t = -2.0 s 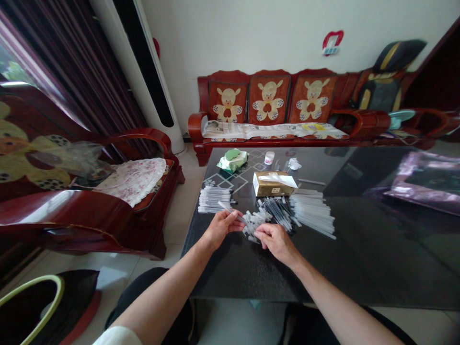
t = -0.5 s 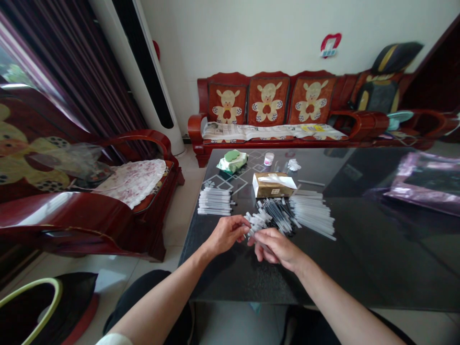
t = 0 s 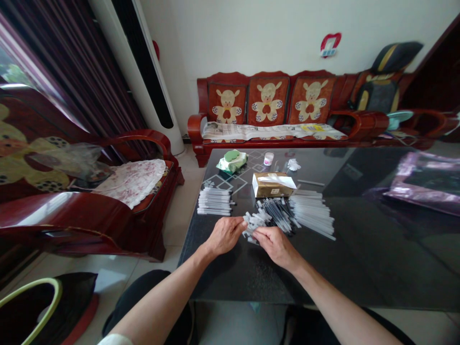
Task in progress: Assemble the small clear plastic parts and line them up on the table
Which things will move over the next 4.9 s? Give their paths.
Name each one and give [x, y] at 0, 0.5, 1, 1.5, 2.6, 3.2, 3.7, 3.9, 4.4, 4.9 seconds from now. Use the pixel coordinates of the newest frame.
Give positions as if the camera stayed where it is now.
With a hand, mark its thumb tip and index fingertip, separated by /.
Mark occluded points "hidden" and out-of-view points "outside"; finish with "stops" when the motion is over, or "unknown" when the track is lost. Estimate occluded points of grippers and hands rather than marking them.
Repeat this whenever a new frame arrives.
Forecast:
translucent plastic pen barrel: [254, 233] [255, 236] [266, 230] [280, 219] [307, 205] hidden hidden hidden hidden hidden
translucent plastic pen barrel: hidden hidden hidden hidden hidden [213, 212] [213, 217] [213, 221] [232, 222] [237, 212]
left hand: [247, 222]/[239, 234] [252, 233]/[254, 233] [226, 205]/[221, 219] [239, 216]/[239, 223] [241, 230]/[243, 228] [237, 226]/[247, 216] [221, 218]/[224, 218] [223, 220]/[225, 220] [246, 227]/[250, 231] [241, 214]/[243, 218]
right hand: [254, 233]/[259, 247] [257, 232]/[256, 247] [264, 230]/[272, 244] [280, 220]/[276, 221] [306, 209]/[303, 203] [300, 208]/[298, 201] [298, 208]/[295, 200] [290, 208]/[287, 202] [254, 229]/[255, 241] [257, 226]/[254, 235]

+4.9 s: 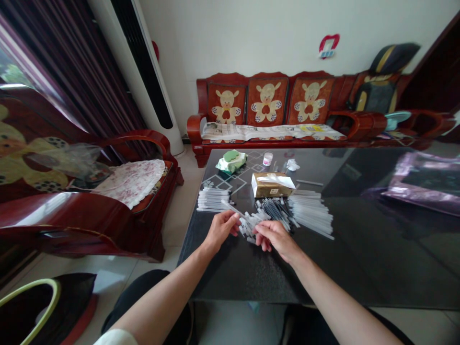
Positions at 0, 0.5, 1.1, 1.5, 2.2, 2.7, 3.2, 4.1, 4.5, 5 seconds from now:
translucent plastic pen barrel: [236, 212] [232, 214] [232, 214] [232, 214] [232, 212] [233, 213] [228, 211] [227, 211] [230, 213] [225, 207]
thin black pen refill: hidden hidden hidden hidden hidden hidden hidden hidden [251, 230] [280, 215]
left hand: [240, 213]/[242, 218] [239, 213]/[242, 219] [240, 213]/[242, 220] [240, 213]/[243, 219] [239, 212]/[243, 219] [240, 213]/[243, 219] [236, 210]/[239, 216] [236, 210]/[238, 216] [240, 213]/[242, 218] [227, 203]/[227, 207]
right hand: [256, 226]/[253, 234] [255, 226]/[252, 239] [253, 232]/[255, 236] [253, 231]/[255, 236] [255, 225]/[252, 237] [253, 231]/[254, 237] [255, 231]/[256, 238] [269, 222]/[269, 225] [255, 233]/[255, 239] [287, 221]/[288, 228]

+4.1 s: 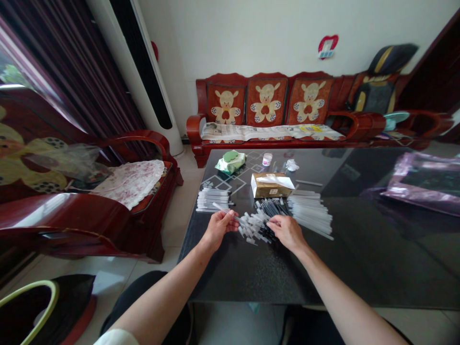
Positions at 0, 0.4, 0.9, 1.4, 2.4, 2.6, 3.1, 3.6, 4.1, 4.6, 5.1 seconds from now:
translucent plastic pen barrel: [226, 212] [230, 214] [225, 208] [243, 220] [251, 229] [251, 229] [260, 240] [253, 231] [254, 229] [255, 237] [254, 230]
thin black pen refill: hidden [251, 230] [280, 215] hidden hidden hidden hidden hidden hidden hidden hidden
left hand: [235, 211]/[238, 217] [240, 214]/[242, 219] [226, 204]/[227, 208] [249, 224]/[251, 223] [247, 222]/[241, 235] [246, 220]/[240, 237] [253, 234]/[250, 239] [248, 225]/[239, 241] [246, 225]/[250, 228] [247, 227]/[243, 237] [243, 219]/[236, 233]
right hand: [269, 223]/[269, 226] [254, 234]/[255, 240] [286, 221]/[288, 229] [254, 237]/[256, 245] [254, 233]/[257, 246] [255, 232]/[263, 244] [256, 236]/[253, 250] [253, 233]/[260, 247] [254, 232]/[258, 245] [255, 233]/[255, 247] [256, 234]/[256, 238]

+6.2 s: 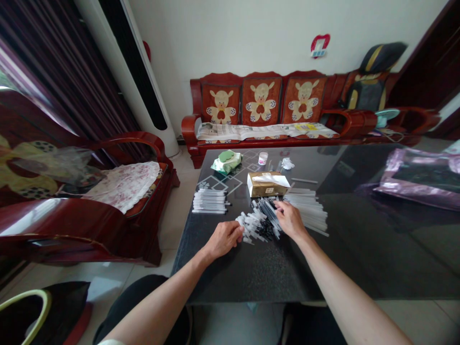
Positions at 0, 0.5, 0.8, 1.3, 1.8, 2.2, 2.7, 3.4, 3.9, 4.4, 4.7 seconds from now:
translucent plastic pen barrel: [282, 210] [284, 210] [301, 201] [304, 199] hidden hidden hidden hidden hidden hidden hidden
translucent plastic pen barrel: hidden hidden hidden hidden hidden [209, 211] [209, 211] [208, 215] [207, 219] [222, 220] [228, 224]
left hand: [243, 227]/[241, 240] [243, 228]/[241, 240] [243, 230]/[242, 240] [243, 233]/[243, 232] [239, 231]/[243, 230] [237, 225]/[244, 216] [217, 217]/[221, 204] [216, 222]/[219, 218] [216, 222]/[218, 220] [234, 222]/[234, 222] [244, 229]/[244, 229]
right hand: [278, 210]/[272, 203] [278, 213]/[279, 217] [305, 204]/[304, 205] [308, 204]/[303, 198] [284, 208]/[280, 203] [282, 208]/[279, 202] [283, 208]/[279, 202] [281, 208]/[279, 201] [281, 208]/[278, 202] [265, 216]/[263, 222] [250, 225]/[252, 240]

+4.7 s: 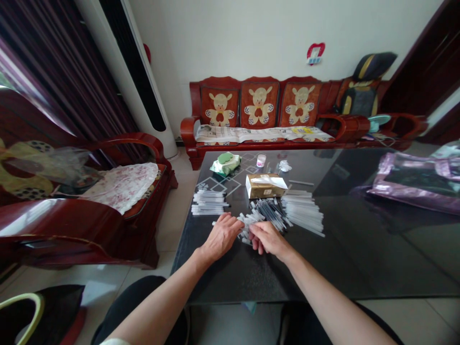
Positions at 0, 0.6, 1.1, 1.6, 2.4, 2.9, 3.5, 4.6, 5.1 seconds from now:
translucent plastic pen barrel: [227, 224] [224, 214] [222, 213] [224, 213] [224, 213] [224, 213] [224, 213] [225, 214] [215, 209]
thin black pen refill: hidden hidden hidden hidden hidden hidden hidden [243, 227] [274, 215]
left hand: [242, 230]/[243, 230] [231, 213]/[236, 218] [230, 211]/[234, 218] [230, 212]/[233, 219] [231, 213]/[234, 218] [231, 212]/[234, 218] [231, 212]/[234, 219] [234, 214]/[237, 220] [216, 203]/[218, 208]
right hand: [249, 226]/[250, 240] [246, 222]/[244, 236] [246, 222]/[244, 237] [244, 229]/[245, 236] [245, 225]/[244, 237] [243, 230]/[246, 235] [244, 234]/[248, 234] [247, 230]/[250, 243] [278, 219]/[280, 227]

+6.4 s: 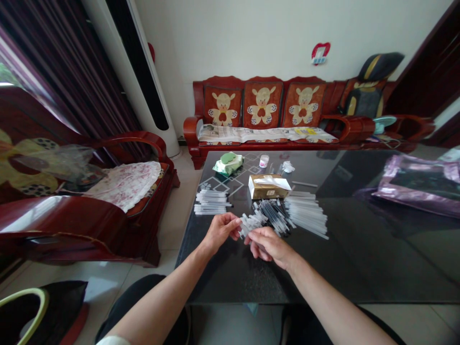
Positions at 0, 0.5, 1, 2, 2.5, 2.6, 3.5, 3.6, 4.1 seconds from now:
translucent plastic pen barrel: [253, 239] [247, 230] [254, 239] [245, 227] [245, 226] [245, 226] [248, 235] [248, 236] [255, 229]
left hand: [243, 219]/[241, 226] [239, 218]/[236, 228] [241, 220]/[249, 223] [240, 215]/[243, 222] [239, 216]/[241, 221] [238, 215]/[241, 221] [227, 208]/[231, 214] [223, 204]/[226, 210] [233, 213]/[236, 216]
right hand: [249, 232]/[246, 244] [249, 232]/[250, 241] [249, 231]/[248, 245] [246, 229]/[247, 242] [247, 230]/[247, 239] [247, 230]/[246, 236] [246, 233]/[246, 241] [247, 235]/[248, 243] [254, 231]/[249, 227]

